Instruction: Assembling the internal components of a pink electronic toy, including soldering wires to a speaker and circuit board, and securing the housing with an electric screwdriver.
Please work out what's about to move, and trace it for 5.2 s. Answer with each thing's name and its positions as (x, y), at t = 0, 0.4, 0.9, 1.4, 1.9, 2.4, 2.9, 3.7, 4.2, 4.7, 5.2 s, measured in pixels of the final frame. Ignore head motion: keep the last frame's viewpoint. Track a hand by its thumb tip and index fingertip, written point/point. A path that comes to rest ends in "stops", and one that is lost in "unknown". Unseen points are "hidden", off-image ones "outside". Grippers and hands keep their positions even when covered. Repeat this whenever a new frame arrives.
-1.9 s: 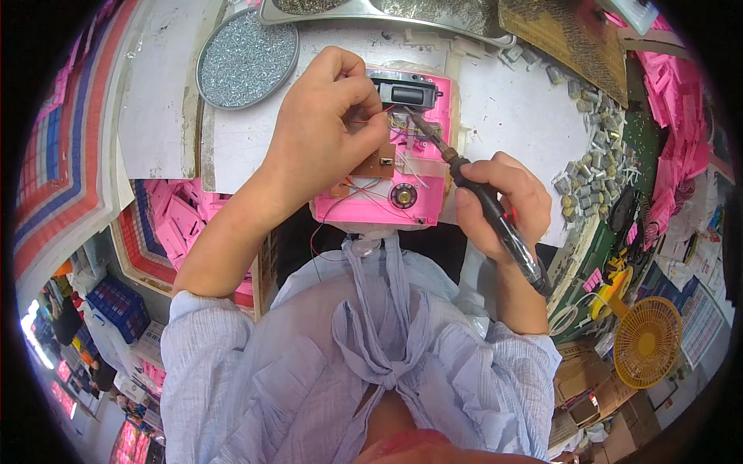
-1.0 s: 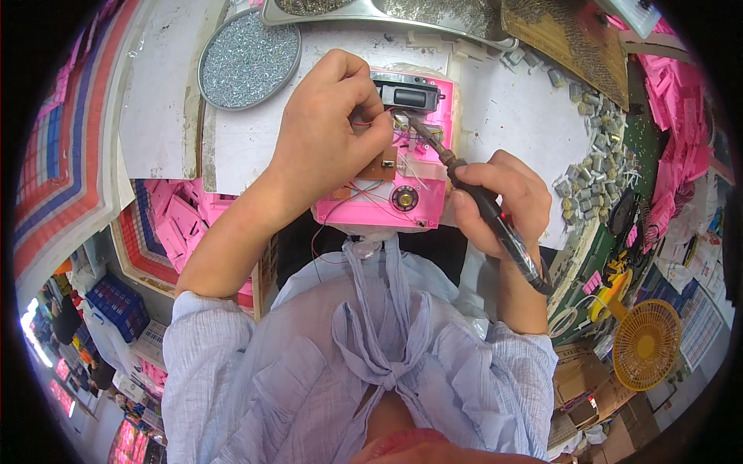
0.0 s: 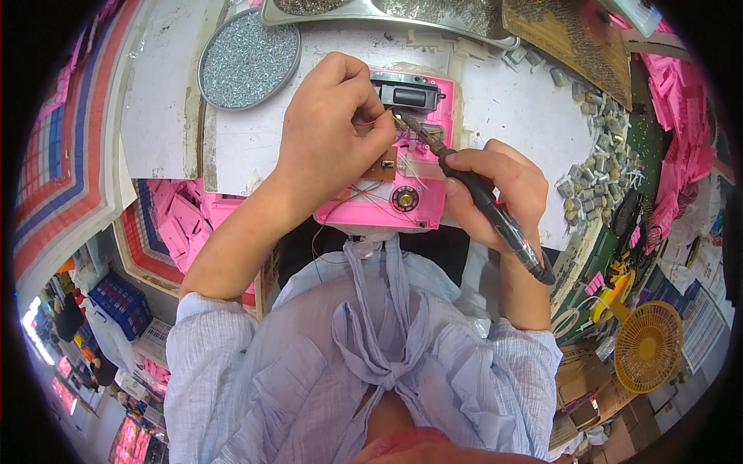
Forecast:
black soldering iron: (478, 195) (480, 196) (488, 202) (491, 206) (486, 203) (484, 200) (484, 200) (495, 207) (516, 209) (527, 195) (509, 244)
thin white speaker wires: (371, 195) (371, 195) (371, 195) (371, 195) (371, 195) (371, 195) (371, 195) (371, 195) (371, 195) (377, 196) (387, 194)
right hand: (451, 178)/(455, 158) (451, 179)/(456, 159) (459, 185)/(468, 163) (458, 189)/(472, 166) (456, 186)/(463, 165) (451, 183)/(464, 161) (454, 182)/(462, 164) (466, 192)/(480, 171) (497, 203)/(514, 184) (499, 202)/(523, 170) (484, 237)/(488, 220)

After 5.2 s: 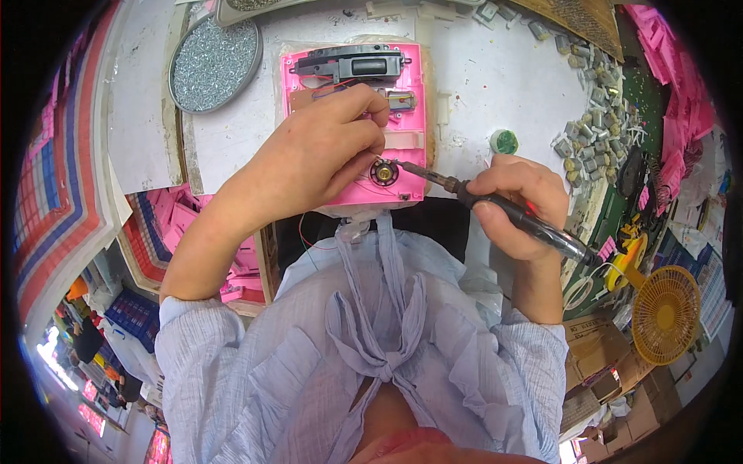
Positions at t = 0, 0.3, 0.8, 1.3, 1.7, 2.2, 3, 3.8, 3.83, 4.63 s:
black soldering iron: (502, 209) (493, 201) (490, 195) (510, 198) (502, 202) (494, 197) (630, 276) hidden hidden hidden
thin white speaker wires: (367, 172) (367, 172) (366, 173) (367, 172) (368, 176) (369, 176) (363, 171) (352, 166) stops
left hand: (363, 160)/(370, 146) (361, 158)/(369, 143) (366, 159)/(371, 144) (363, 162)/(371, 148) (366, 159)/(372, 150) (367, 160)/(374, 151) (350, 165)/(370, 143) (324, 169)/(347, 150) (323, 170)/(344, 151) (366, 134)/(389, 97)
right hand: (473, 204)/(475, 185) (459, 198)/(460, 180) (453, 190)/(453, 174) (480, 195)/(484, 175) (464, 198)/(466, 180) (455, 191)/(456, 173) (633, 265)/(633, 247) (650, 217)/(641, 205) (641, 216)/(632, 196) (417, 103)/(436, 107)

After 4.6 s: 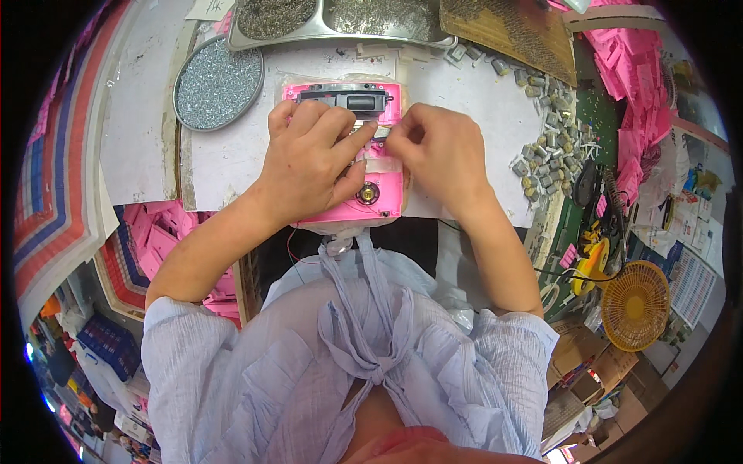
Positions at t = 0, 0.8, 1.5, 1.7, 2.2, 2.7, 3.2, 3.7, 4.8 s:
pink plastic housing cover: hidden hidden hidden (645, 88) (369, 130) (231, 73) (289, 92) (356, 146) (352, 148)
left hand: (353, 160)/(374, 129) (350, 147)/(348, 123) (353, 125)/(353, 109) (353, 127)/(358, 102) (435, 123)/(447, 90) (177, 121)/(202, 87) (250, 139)/(267, 108) (321, 184)/(295, 109) (303, 217)/(292, 132)
right hand: (396, 134)/(411, 138) (398, 136)/(408, 137) (615, 86)/(616, 86) (645, 90)/(648, 95) (465, 131)/(442, 78) (387, 126)/(398, 108) (428, 114)/(440, 89) (403, 186)/(414, 147) (384, 218)/(363, 160)

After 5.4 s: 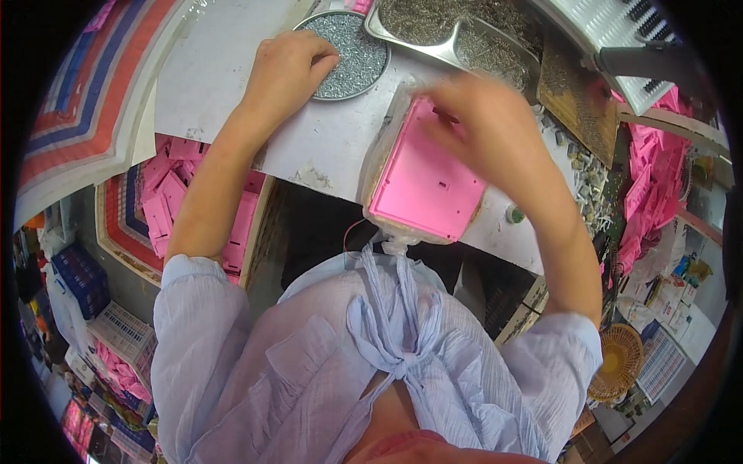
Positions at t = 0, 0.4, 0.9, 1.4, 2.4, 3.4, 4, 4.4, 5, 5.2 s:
gray electric screwdriver: (652, 64) (652, 64) (652, 64) (652, 64) hidden hidden hidden (623, 150) (604, 269) (596, 273)
left hand: (335, 58)/(326, 55) (351, 69)/(342, 68) (404, 115)/(387, 115) (423, 121)/(404, 112) (443, 199)/(452, 192) (321, 68)/(312, 61) (322, 34)/(318, 26) (392, 127)/(391, 118) (436, 223)/(444, 210) (426, 207)/(437, 198)
right hand: (429, 132)/(426, 113) (372, 37)/(376, 35) (497, 131)/(501, 129) (497, 98)/(504, 90) (339, 39)/(343, 40) (464, 182)/(476, 178) (675, 102)/(666, 73) (654, 166)/(625, 76) (592, 286)/(575, 242) (578, 288)/(567, 248)

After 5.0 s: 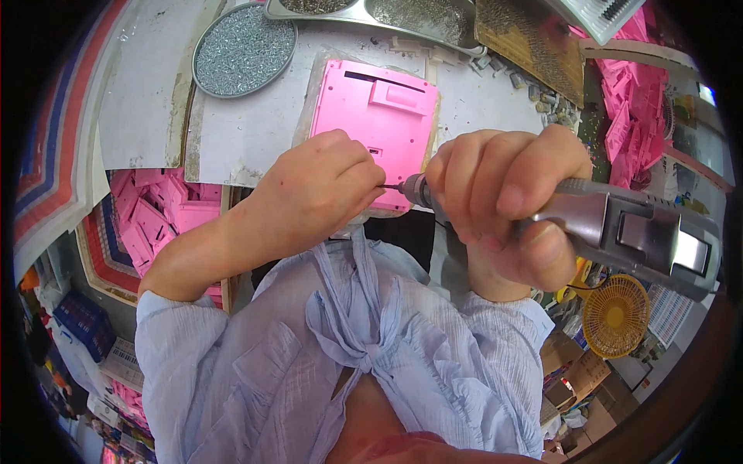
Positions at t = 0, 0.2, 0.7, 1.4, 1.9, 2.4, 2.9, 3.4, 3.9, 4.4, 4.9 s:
gray electric screwdriver: (569, 218) (563, 226) (516, 283) (514, 258) (533, 190) (559, 106) (541, 82) (545, 84) (517, 89) (464, 15) (461, 3)
left hand: (371, 196)/(374, 180) (355, 180)/(363, 168) (372, 170)/(369, 160) (372, 177)/(382, 159) (371, 178)/(378, 163) (372, 179)/(376, 165) (374, 183)/(377, 167) (380, 181)/(381, 162) (347, 145)/(350, 125) (270, 60)/(259, 50) (261, 56)/(256, 56)
right hand: (551, 249)/(515, 185) (533, 251)/(512, 196) (441, 300)/(452, 257) (450, 284)/(456, 239) (477, 214)/(478, 178) (526, 96)/(510, 84) (469, 67)/(478, 62) (473, 71)/(473, 59) (618, 240)/(495, 97) outside (338, 4)/(359, 6)

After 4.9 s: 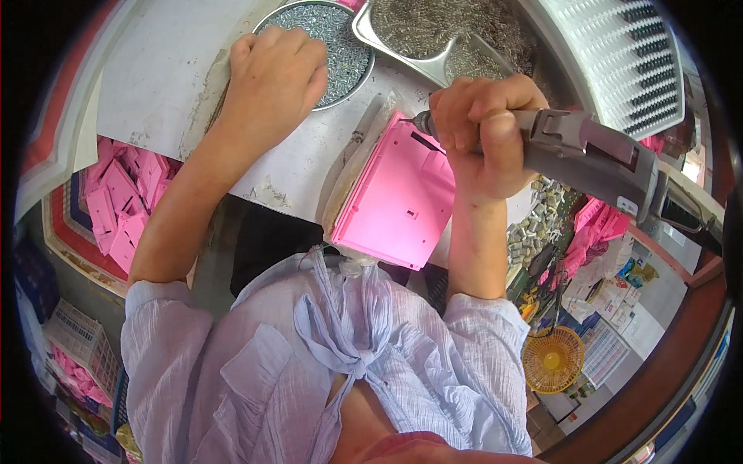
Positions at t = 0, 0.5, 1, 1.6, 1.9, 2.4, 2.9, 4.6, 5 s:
gray electric screwdriver: (551, 147) (543, 184) (566, 286) (525, 324) (522, 347) (521, 356) (498, 248) (563, 281) (555, 282)
left hand: (319, 69)/(314, 67) (339, 101)/(326, 93) (365, 201)/(373, 186) (356, 231)/(356, 218) (360, 242)/(356, 230) (349, 234)/(352, 225) (312, 197)/(289, 205) (398, 222)/(428, 210) (393, 221)/(422, 209)
right hand: (487, 123)/(487, 117) (459, 167)/(471, 151) (595, 365)/(570, 297) (567, 403)/(533, 346) (560, 424)/(535, 372) (470, 366)/(524, 279) (362, 221)/(396, 199) (539, 247)/(550, 227) (517, 248)/(533, 234)

